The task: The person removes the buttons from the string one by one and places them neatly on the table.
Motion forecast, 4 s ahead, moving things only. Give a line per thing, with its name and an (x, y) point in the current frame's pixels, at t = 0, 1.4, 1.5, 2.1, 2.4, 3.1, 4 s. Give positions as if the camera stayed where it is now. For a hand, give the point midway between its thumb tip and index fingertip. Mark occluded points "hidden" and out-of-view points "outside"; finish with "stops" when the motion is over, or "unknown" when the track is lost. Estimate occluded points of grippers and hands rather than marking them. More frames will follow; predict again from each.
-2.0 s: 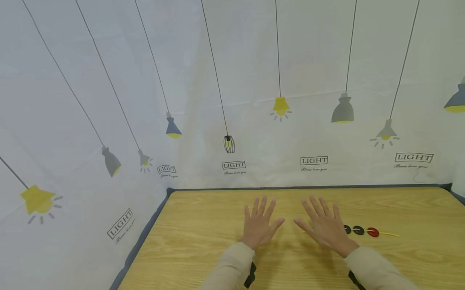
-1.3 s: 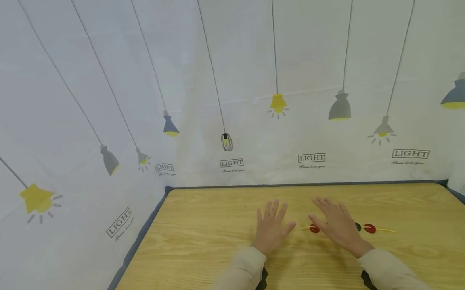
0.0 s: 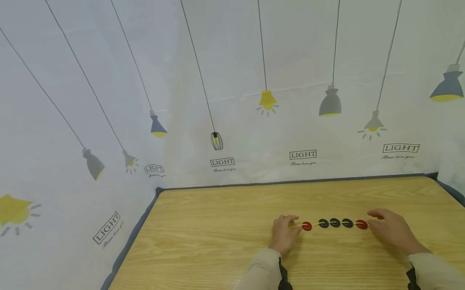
yellow string: (329, 222) (331, 220) (331, 221) (331, 224) (329, 224) (307, 228) (274, 229)
red button: (307, 226) (307, 227) (307, 226) (306, 228) (305, 228) (285, 226) (255, 226)
black button: (323, 223) (323, 223) (323, 223) (322, 224) (322, 224) (304, 226) (272, 225)
black button: (335, 222) (335, 223) (335, 223) (334, 223) (333, 223) (315, 225) (284, 225)
black button: (347, 223) (347, 223) (347, 222) (347, 223) (346, 223) (328, 226) (296, 226)
red button: (362, 224) (361, 224) (361, 224) (361, 225) (359, 225) (343, 226) (310, 226)
left hand: (297, 218) (295, 225) (295, 225) (292, 224) (292, 224) (272, 220) (244, 221)
right hand: (360, 213) (369, 222) (369, 222) (368, 221) (366, 219) (351, 219) (319, 221)

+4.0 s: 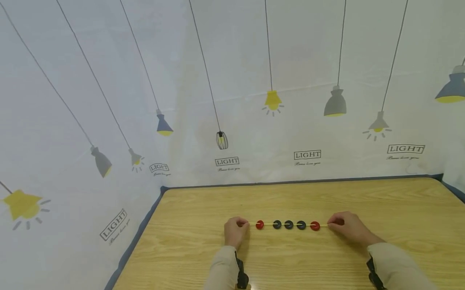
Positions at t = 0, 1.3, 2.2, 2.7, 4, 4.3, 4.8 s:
yellow string: (283, 224) (273, 226) (273, 225) (260, 227) (256, 227) (255, 226) (251, 223)
black button: (277, 224) (267, 226) stops
black button: (288, 225) (278, 226) (278, 227) hidden hidden hidden hidden
black button: (301, 225) (289, 226) hidden hidden (290, 226) stops
red button: (315, 226) (302, 227) stops
left hand: (248, 220) (239, 223) (246, 221) (246, 223) (245, 221) (245, 220) (248, 217)
right hand: (324, 221) (314, 218) (274, 214) (258, 214) (253, 223) stops

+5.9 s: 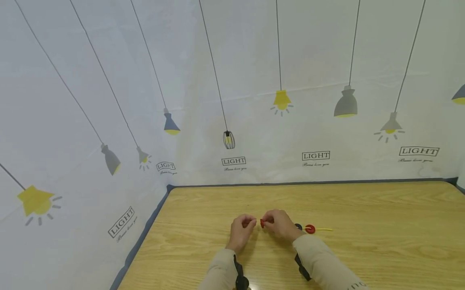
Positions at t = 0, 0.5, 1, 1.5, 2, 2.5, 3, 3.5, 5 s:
yellow string: (259, 222) (260, 223) (261, 223) (264, 222) (266, 222) stops
red button: (262, 223) (263, 221) (263, 221) (263, 220) (262, 220) (252, 220) (242, 219) (240, 223) (241, 224)
left hand: (255, 216) (257, 217) (263, 217) (263, 216) (262, 216) (254, 215) (245, 216) (242, 219) (266, 219)

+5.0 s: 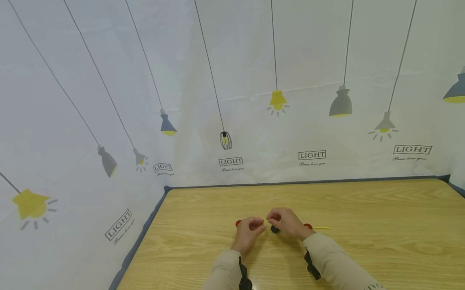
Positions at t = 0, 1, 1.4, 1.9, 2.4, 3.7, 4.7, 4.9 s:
right hand: (266, 216) (270, 217) (269, 216) (272, 216) (277, 222) (279, 227) stops

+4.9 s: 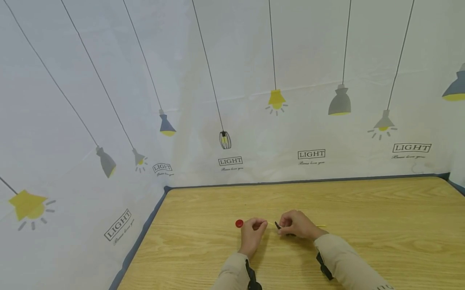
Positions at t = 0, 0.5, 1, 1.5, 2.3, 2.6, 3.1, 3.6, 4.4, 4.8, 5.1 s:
black button: (278, 226) (276, 225) (276, 222) (276, 222) (274, 220) (273, 222) (265, 220) (255, 219) (241, 218) (231, 219) (228, 223)
left hand: (266, 217) (266, 214) (267, 214) (270, 218) (274, 215) (274, 217) (265, 215) (257, 216) (242, 214) (233, 215) (231, 218)
right hand: (278, 225) (275, 224) (275, 219) (274, 217) (274, 216) (275, 217) (278, 217) stops

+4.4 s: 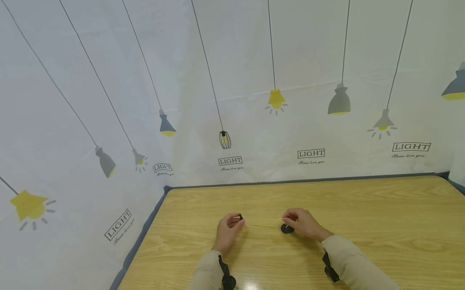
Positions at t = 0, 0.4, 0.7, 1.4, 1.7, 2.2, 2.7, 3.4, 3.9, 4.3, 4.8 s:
black button: (240, 217) (231, 218) (228, 222) stops
left hand: (242, 214) (233, 215) (231, 218) (231, 219) (231, 219) (232, 217) (247, 213) (275, 221) (269, 214) (267, 215) (275, 216)

